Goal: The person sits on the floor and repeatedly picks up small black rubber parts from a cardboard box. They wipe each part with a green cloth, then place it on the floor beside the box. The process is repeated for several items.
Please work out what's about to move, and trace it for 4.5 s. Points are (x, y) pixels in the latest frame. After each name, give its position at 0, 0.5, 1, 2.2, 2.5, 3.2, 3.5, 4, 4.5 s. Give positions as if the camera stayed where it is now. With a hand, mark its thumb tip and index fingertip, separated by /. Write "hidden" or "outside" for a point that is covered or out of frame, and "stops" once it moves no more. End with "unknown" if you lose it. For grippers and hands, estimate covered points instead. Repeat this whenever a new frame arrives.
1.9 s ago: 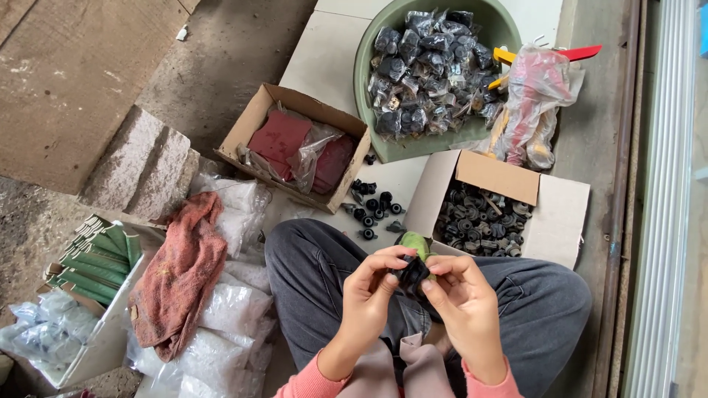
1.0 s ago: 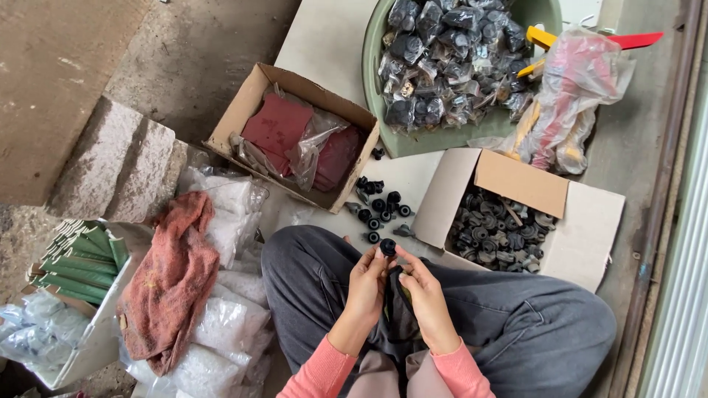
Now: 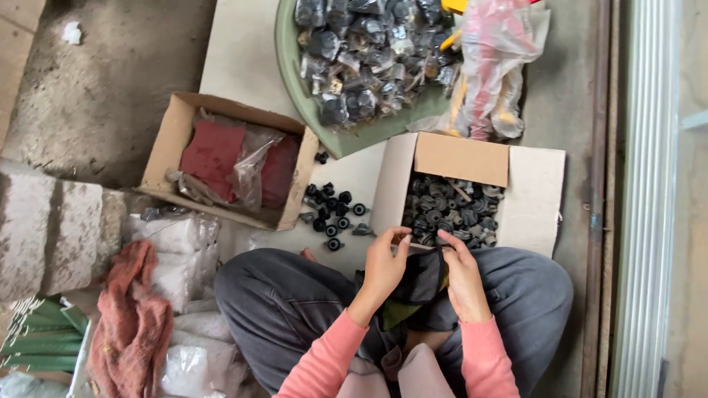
green and black cloth: (414, 285) (416, 245) (415, 241) (381, 265) (377, 290) (351, 351) (367, 345) (372, 345) (358, 349)
small black rubber part: hidden hidden (406, 204) (356, 286) (348, 290) (340, 359) (354, 368) (365, 383) (362, 389)
left hand: (408, 237)/(411, 232) (418, 202)/(413, 192) (415, 202)/(413, 193) (359, 290)/(357, 277) (343, 300)/(343, 278) (348, 367)/(342, 336) (358, 391)/(341, 365) outside (351, 384)/outside
right hand: (447, 250)/(439, 232) (434, 212)/(426, 197) (437, 216)/(432, 203) (384, 254)/(397, 232) (381, 270)/(396, 284) (360, 364)/(358, 347) (383, 345)/(379, 342) (384, 343)/(392, 348) (373, 351)/(380, 353)

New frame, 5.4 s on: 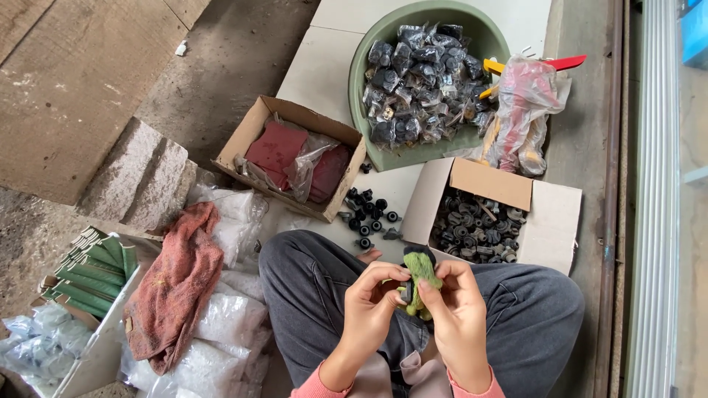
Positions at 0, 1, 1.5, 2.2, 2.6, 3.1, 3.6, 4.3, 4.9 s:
green and black cloth: (420, 276) (415, 279) (401, 279) (422, 274) (415, 273) (421, 278) (416, 282) (421, 284) (418, 297)
small black rubber part: (406, 292) (403, 299) (395, 291) (383, 268) (391, 275) (411, 283) (406, 290) (403, 275) (403, 278)
left hand: (405, 286)/(406, 278) (393, 297)/(400, 294) (400, 293)/(395, 281) (383, 276)/(380, 258) (402, 281)/(389, 263) (407, 284)/(406, 270) (412, 287)/(409, 274) (404, 285)/(401, 266) (397, 281)/(395, 277)
right hand: (424, 282)/(435, 280) (425, 276)/(429, 264) (412, 291)/(412, 283) (450, 283)/(441, 259) (429, 288)/(425, 264) (436, 286)/(442, 264) (429, 289)/(428, 279) (436, 275)/(433, 271) (420, 285)/(422, 282)

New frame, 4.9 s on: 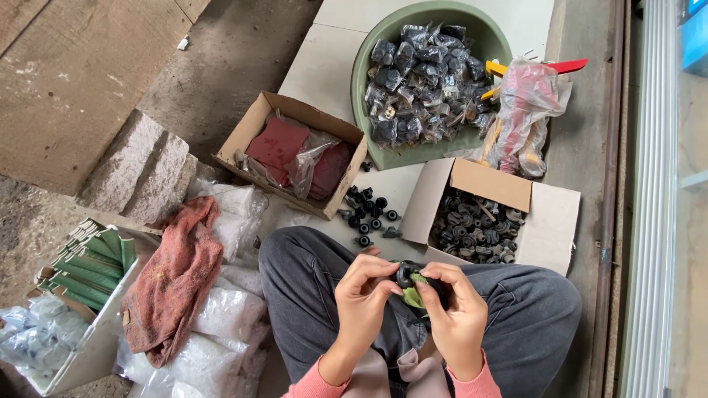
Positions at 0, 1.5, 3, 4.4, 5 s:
green and black cloth: (420, 293) (418, 293) (414, 374) (428, 359) (423, 277)
small black rubber part: (406, 274) (406, 284) (409, 390) (414, 336) (407, 277)
left hand: (400, 277)/(398, 272) (396, 280)/(402, 279) (395, 378)/(404, 396) (398, 327)/(404, 329) (397, 271)/(399, 282)
right hand: (423, 281)/(425, 278) (422, 292)/(422, 287) outside (441, 350)/(430, 352) (442, 273)/(425, 274)

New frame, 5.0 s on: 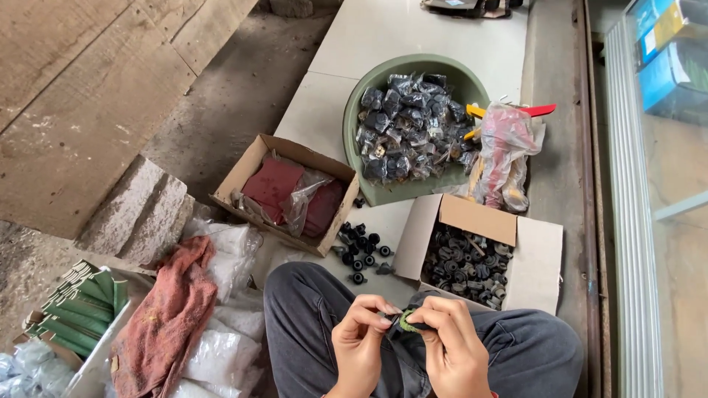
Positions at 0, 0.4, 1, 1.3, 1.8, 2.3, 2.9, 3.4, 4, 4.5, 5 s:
left hand: (386, 316)/(388, 327) (380, 314)/(383, 327) (374, 309)/(376, 323) (383, 310)/(384, 328) (376, 308)/(382, 321) (371, 309)/(391, 309) (389, 318)/(388, 324) (387, 315)/(387, 330) (399, 318)/(395, 320) (384, 314)/(386, 298) (393, 314)/(403, 311)

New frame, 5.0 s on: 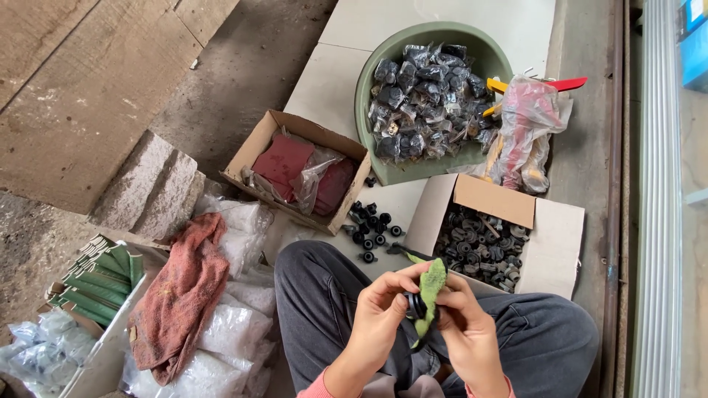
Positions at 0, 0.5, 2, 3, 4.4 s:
small black rubber part: (415, 305) (414, 305) (433, 293) (431, 299) (421, 306)
left hand: (407, 296)/(417, 293) (401, 297)/(425, 277) (411, 286)/(431, 273) (419, 289)/(422, 283) (407, 296)/(404, 296)
right hand: (434, 309)/(428, 300) (433, 308)/(433, 308) (455, 289)/(452, 278) (447, 302)/(444, 300) (426, 307)/(436, 303)

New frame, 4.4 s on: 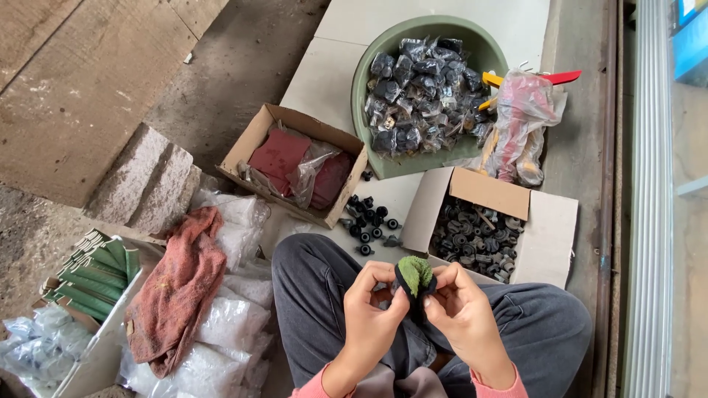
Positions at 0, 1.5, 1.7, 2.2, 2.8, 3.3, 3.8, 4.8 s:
small black rubber part: (418, 296) (428, 299) (427, 297) (430, 295) (423, 296) (426, 303) (438, 289) (430, 289)
left hand: (404, 286)/(402, 286) (413, 297)/(410, 295) (407, 299)/(407, 300) (417, 292)/(417, 278) (411, 289)/(405, 298) (411, 288)/(411, 290) (428, 301)/(431, 292) (411, 284)/(414, 278)
right hand: (423, 298)/(433, 293) (441, 294)/(434, 285) (440, 297)/(436, 295) (450, 287)/(441, 295) (432, 298)/(428, 279) (441, 306)/(442, 297) (449, 294)/(430, 263) (418, 312)/(439, 279)

